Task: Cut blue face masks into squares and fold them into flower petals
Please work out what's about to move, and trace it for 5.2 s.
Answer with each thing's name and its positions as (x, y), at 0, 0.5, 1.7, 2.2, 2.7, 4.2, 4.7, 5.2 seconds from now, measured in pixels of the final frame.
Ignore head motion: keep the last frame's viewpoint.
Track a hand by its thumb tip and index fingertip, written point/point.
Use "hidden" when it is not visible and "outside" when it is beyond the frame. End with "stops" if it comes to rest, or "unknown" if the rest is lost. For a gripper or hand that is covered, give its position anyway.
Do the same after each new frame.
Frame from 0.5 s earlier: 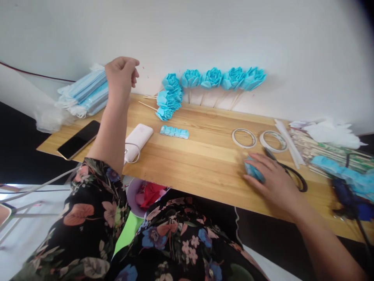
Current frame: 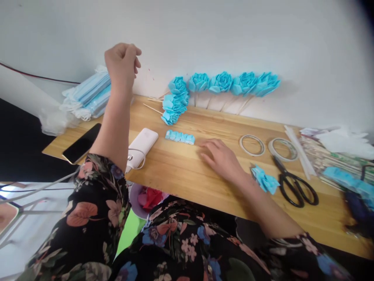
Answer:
blue and white face mask: hidden hidden (91, 20) (242, 146) (225, 178) (218, 176) stops
strip of folded blue petals: (180, 137) (180, 137) (180, 137) (180, 137) (180, 137) (196, 130) (185, 128) (183, 130)
left hand: (132, 52)/(138, 57) (101, 75)/(93, 78) outside/(88, 22) (237, 172)/(239, 174) (180, 153)/(183, 152) (190, 118)/(191, 124) (176, 115)/(176, 127) (174, 116)/(176, 126)
right hand: (204, 153)/(200, 149) (204, 142)/(203, 139) (210, 135)/(208, 134) (234, 150)/(235, 148) (227, 174)/(224, 173) (216, 151)/(215, 138) (213, 149)/(211, 136) (210, 141)/(209, 125)

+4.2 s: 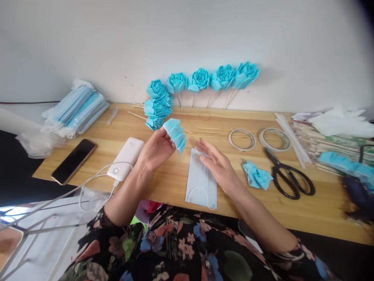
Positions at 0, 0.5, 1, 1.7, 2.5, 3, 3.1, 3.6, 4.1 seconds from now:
strip of folded blue petals: (175, 135) (163, 135) (162, 137) (160, 138) (168, 144) (158, 135) (172, 142) (164, 142) (160, 146)
left hand: (168, 123)/(171, 129) (152, 122)/(154, 135) (150, 124)/(153, 134) (147, 126)/(150, 131) (160, 130)/(160, 136) (163, 136)/(163, 140) (171, 143)/(171, 147) (175, 147)/(175, 151) (168, 158)/(171, 160)
right hand: (199, 154)/(199, 139) (195, 153)/(193, 137) (189, 145)/(188, 128) (181, 160)/(173, 155) (178, 148)/(169, 137) (197, 136)/(189, 131) (195, 140)/(187, 136) (189, 145)/(180, 144) (186, 145)/(179, 146)

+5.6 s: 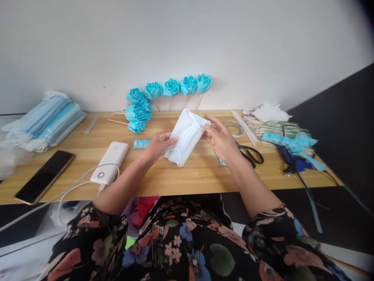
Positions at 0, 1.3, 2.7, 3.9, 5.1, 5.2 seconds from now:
blue and white face mask: (186, 137) (181, 130) (180, 129) (179, 129) (178, 125) (180, 125)
black scissors: (250, 154) (250, 154) (250, 154) (250, 154) (201, 130) (201, 128)
thin tape roll: (211, 131) (211, 131) (231, 128) (235, 126) stops
left hand: (181, 140)/(181, 138) (177, 135)/(174, 136) (174, 134)/(173, 138) (174, 135)/(173, 138) (176, 136)/(176, 142) (177, 135)/(177, 142)
right hand: (202, 127)/(200, 119) (238, 153)/(235, 150) (231, 134)/(233, 136) (292, 128)/(296, 121) (192, 130)/(193, 130) (189, 127)/(191, 128)

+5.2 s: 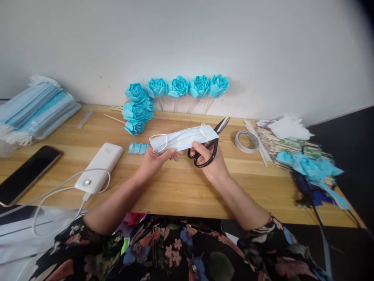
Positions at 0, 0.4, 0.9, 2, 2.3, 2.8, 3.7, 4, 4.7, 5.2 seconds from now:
blue and white face mask: (183, 139) (178, 133) (172, 136) (168, 134) (168, 135) (168, 134) (169, 134) (164, 136) (167, 136) (168, 135)
black scissors: (208, 145) (216, 144) (221, 139) (194, 159) stops
left hand: (179, 149)/(177, 155) (176, 148)/(179, 147) (182, 135)/(180, 141) (177, 134)/(175, 139) (178, 135)/(176, 141) (179, 135)/(176, 140) (178, 135)/(177, 139) (179, 135)/(177, 144) stops
right hand: (194, 141)/(196, 141) (200, 139)/(208, 129) (214, 132)/(214, 127) (186, 155)/(180, 151) (185, 155)/(179, 152) (185, 156)/(179, 153) (185, 156)/(185, 165) (183, 157)/(180, 158) (185, 157)/(186, 164) (190, 155)/(186, 166)

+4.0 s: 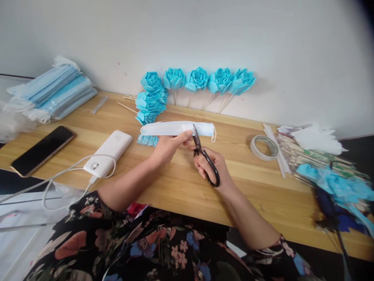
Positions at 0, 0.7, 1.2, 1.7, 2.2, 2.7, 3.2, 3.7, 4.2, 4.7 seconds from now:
blue and white face mask: (177, 129) (179, 128) (181, 128) (182, 128) (181, 126) (176, 121) (181, 131) (175, 137) (183, 138) (178, 123)
black scissors: (203, 157) (204, 157) (204, 158) (203, 157) (204, 156) (207, 159) (217, 182) stops
left hand: (193, 130)/(189, 139) (194, 130)/(191, 138) (194, 130)/(190, 138) (195, 130)/(191, 138) (195, 129)/(192, 135) (189, 126)/(181, 133) (197, 133)/(184, 146) (200, 141)/(190, 152) (196, 135)/(189, 147) (179, 118)/(177, 125)
right hand: (195, 154)/(190, 154) (198, 153)/(196, 162) (202, 152)/(195, 164) (203, 151)/(195, 167) (202, 150)/(197, 165) (206, 152)/(191, 153) (217, 170)/(214, 170) (208, 147)/(205, 147) (209, 146)/(206, 149) (233, 133)/(231, 136)

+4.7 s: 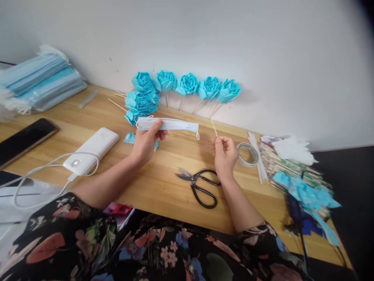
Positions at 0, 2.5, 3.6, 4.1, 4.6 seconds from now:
blue and white face mask: (168, 125) (202, 154) (197, 143) (189, 154) (186, 160)
right hand: (217, 139)/(215, 142) (211, 147)/(209, 146) (215, 143)/(218, 133) (202, 150)/(222, 120) (217, 140)/(216, 142)

